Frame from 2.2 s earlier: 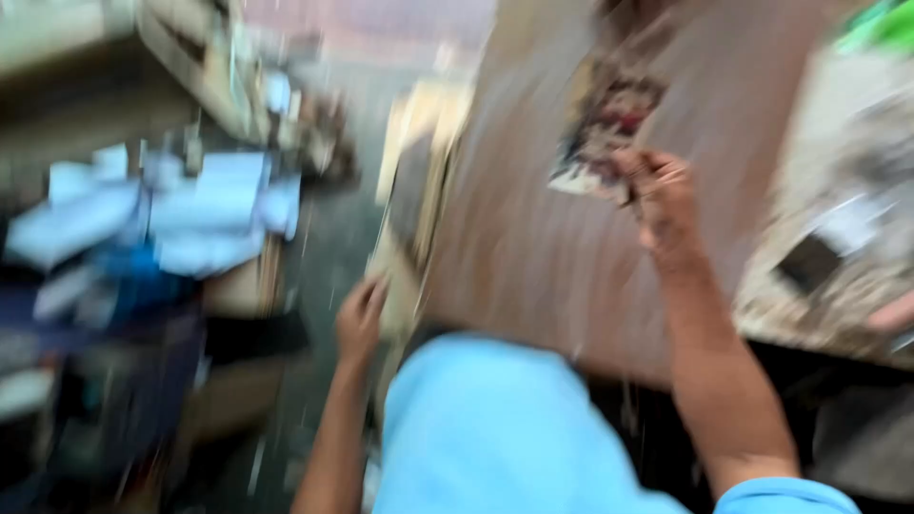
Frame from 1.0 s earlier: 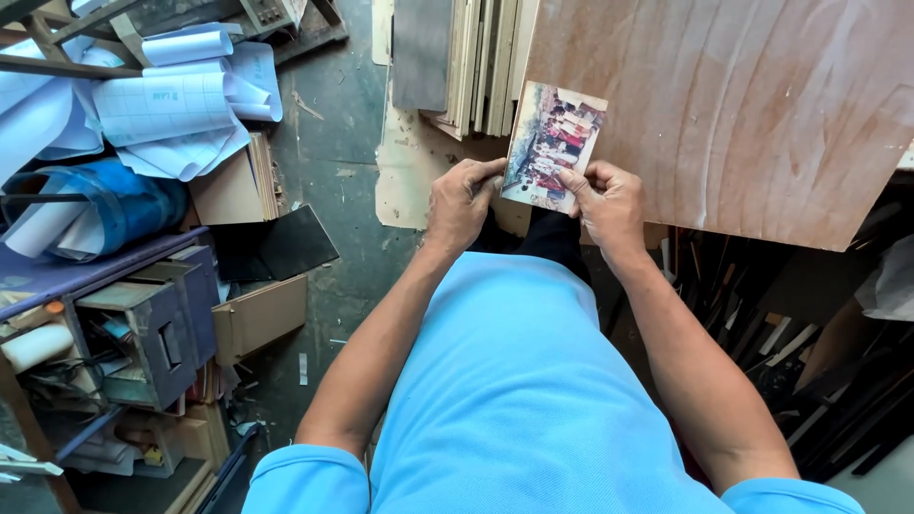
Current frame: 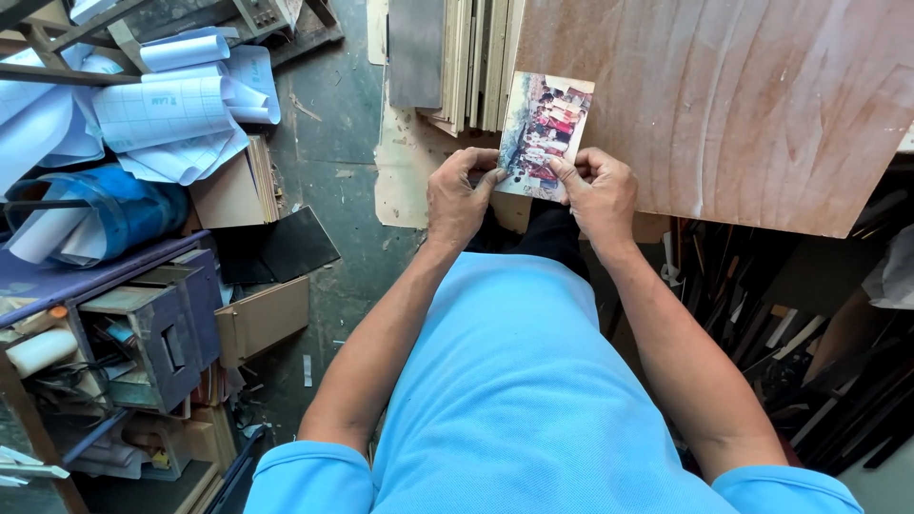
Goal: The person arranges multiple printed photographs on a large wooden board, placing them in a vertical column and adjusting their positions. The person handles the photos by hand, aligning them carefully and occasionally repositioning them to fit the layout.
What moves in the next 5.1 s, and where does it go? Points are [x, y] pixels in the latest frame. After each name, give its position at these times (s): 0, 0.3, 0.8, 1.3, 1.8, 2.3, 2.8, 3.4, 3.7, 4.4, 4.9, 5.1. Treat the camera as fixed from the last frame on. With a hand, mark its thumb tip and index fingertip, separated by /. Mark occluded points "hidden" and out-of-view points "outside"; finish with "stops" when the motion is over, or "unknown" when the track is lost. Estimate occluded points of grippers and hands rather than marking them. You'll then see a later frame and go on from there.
faded group photograph with cream border: [544, 137] [544, 138] [546, 140] [546, 141] [547, 141] [543, 126] [515, 127] stops
colorful blue and orange family photograph: hidden hidden hidden hidden hidden outside outside [542, 23] [546, 22] [546, 16] [546, 10] [547, 7]
left hand: [503, 171]/[497, 154] [504, 173]/[496, 123] [505, 174]/[505, 121] [506, 176]/[507, 124] [529, 103]/[474, 31] [504, 97]/[468, 56] [484, 92]/[474, 71] [493, 77]/[492, 59] [489, 78]/[486, 61] [495, 80]/[485, 66] [496, 80]/[492, 70] [496, 80]/[494, 68]
right hand: [553, 159]/[557, 169] [555, 159]/[563, 166] [553, 158]/[564, 165] [551, 164]/[580, 173] [578, 91]/[618, 104] outside outside [565, 80]/[571, 79] stops

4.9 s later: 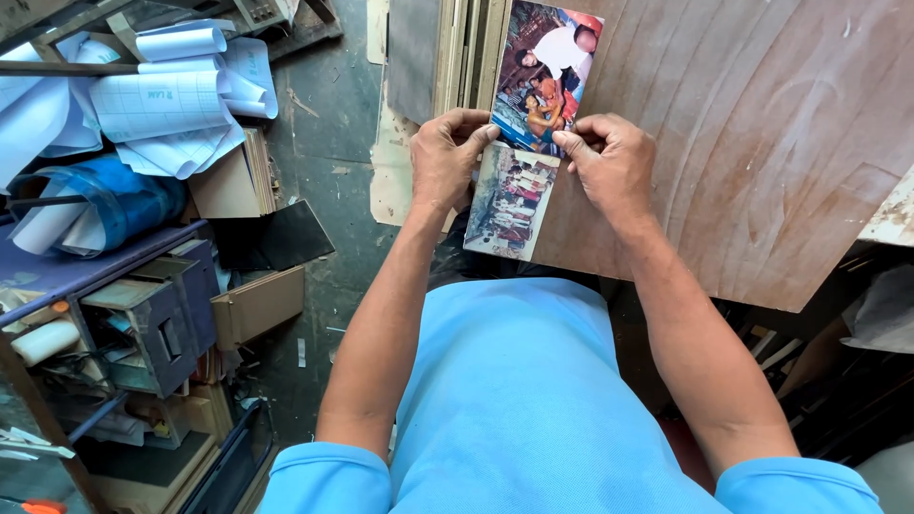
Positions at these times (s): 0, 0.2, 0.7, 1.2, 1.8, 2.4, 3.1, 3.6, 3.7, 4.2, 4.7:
colorful blue and orange family photograph: [546, 79] [546, 78] [543, 80] [539, 81] [519, 73] [530, 59] [536, 69] [536, 69] [536, 69] [530, 83] [529, 86]
left hand: [493, 128]/[490, 117] [493, 129]/[491, 116] [490, 126]/[490, 112] [492, 127]/[488, 86] [502, 19]/[491, 20] [549, 43]/outside outside [509, 9]/outside [512, 11]/outside [524, 61]/[522, 47] [522, 61]/[517, 50]
right hand: [556, 135]/[566, 135] [557, 133]/[567, 133] [556, 134]/[567, 135] [553, 129]/[573, 134] [545, 119]/[564, 131] outside outside [599, 16]/[600, 15] [596, 15]/[598, 16] [607, 11]/[608, 13] [597, 8]/[601, 8]

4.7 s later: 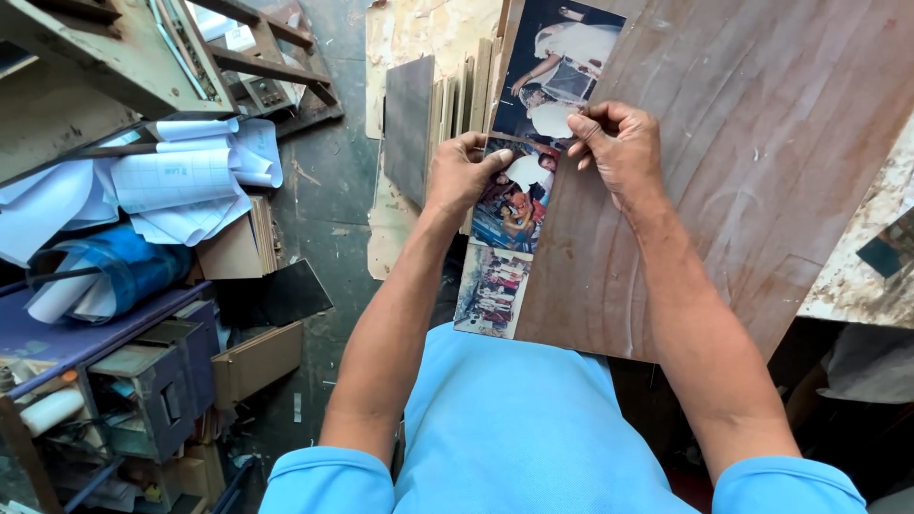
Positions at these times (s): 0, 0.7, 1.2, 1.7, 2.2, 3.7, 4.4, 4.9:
colorful blue and orange family photograph: [514, 196] [519, 203] [512, 201] [514, 198] [502, 212] stops
dark photograph of people in white: [558, 71] [569, 73] [550, 81] [549, 79] [547, 80] [531, 90] stops
left hand: [507, 156]/[502, 145] [514, 158]/[506, 143] [494, 229]/[492, 215] [494, 238]/[485, 232] [469, 165]/[473, 148] [492, 130]/[484, 113] [490, 134]/[483, 117] [491, 136]/[483, 122]
right hand: [571, 119]/[574, 117] [582, 121]/[584, 126] [569, 124]/[571, 119] [565, 121]/[568, 116] [566, 124]/[568, 121] [542, 132]/[556, 133] [544, 134]/[572, 131] [544, 133]/[575, 133]

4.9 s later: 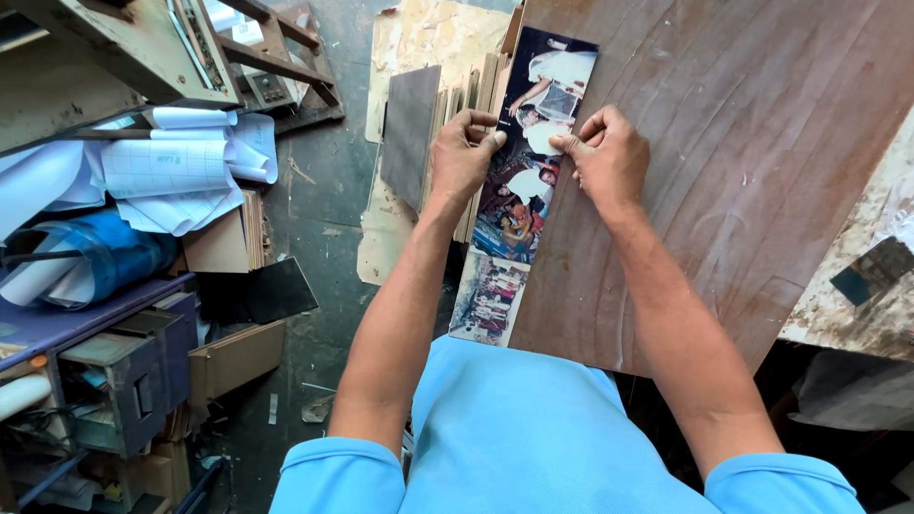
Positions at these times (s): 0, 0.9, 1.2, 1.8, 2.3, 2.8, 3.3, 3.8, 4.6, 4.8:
dark photograph of people in white: [547, 93] [545, 95] [545, 98] [542, 100] [536, 110] [534, 98] [529, 103] [532, 106] [537, 106] [525, 114]
left hand: [501, 137]/[494, 123] [502, 136]/[495, 128] [501, 138]/[496, 129] [501, 143]/[497, 131] [504, 101]/[498, 71] [501, 100]/[492, 55] [502, 103]/[494, 56] [502, 106]/[497, 57] [498, 105]/[496, 64] [489, 103]/[485, 64]
right hand: [554, 138]/[583, 139] [555, 133]/[583, 141] [554, 137]/[582, 142] [553, 141]/[581, 144] [565, 104]/[590, 125] [554, 106]/[584, 118] [559, 104]/[581, 114] [564, 78]/[584, 102] outside/[686, 17] outside

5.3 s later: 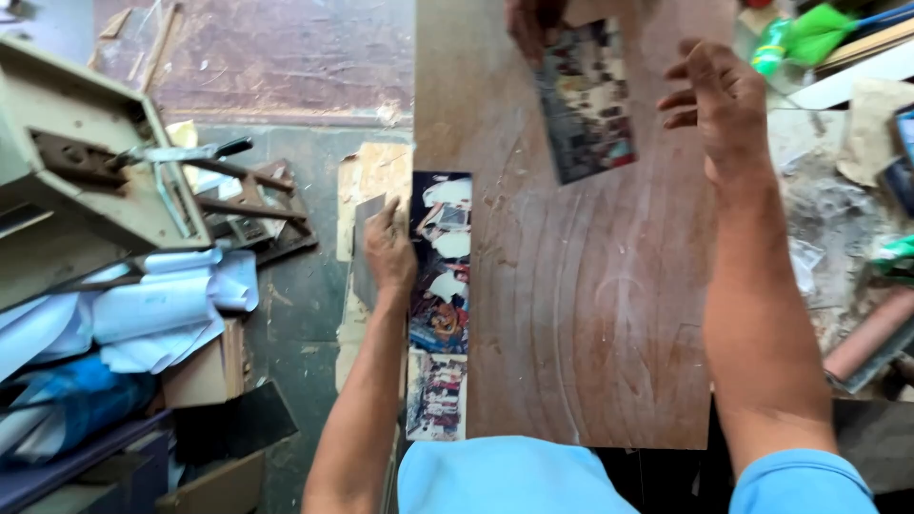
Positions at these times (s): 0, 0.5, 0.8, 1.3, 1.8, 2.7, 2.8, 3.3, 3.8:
photograph of crowded indoor gathering: [586, 100] [538, 174] [478, 120] [449, 140] [450, 143] [446, 142] [446, 142] [446, 145] [433, 171]
left hand: [398, 215]/[396, 202] [415, 197]/[410, 187] [416, 185]/[415, 179] [412, 181]/[411, 172] [416, 182]/[412, 178] [414, 181]/[410, 177] [415, 182]/[409, 177] [416, 183]/[409, 157] [415, 153]/[407, 126]
right hand: [706, 47]/[691, 37] [559, 195]/[562, 198] [495, 143]/[497, 145] [468, 153]/[470, 155] [468, 153]/[472, 157] [467, 154]/[472, 155] [465, 153]/[471, 156] [464, 155]/[479, 159] [532, 212]/[538, 226]

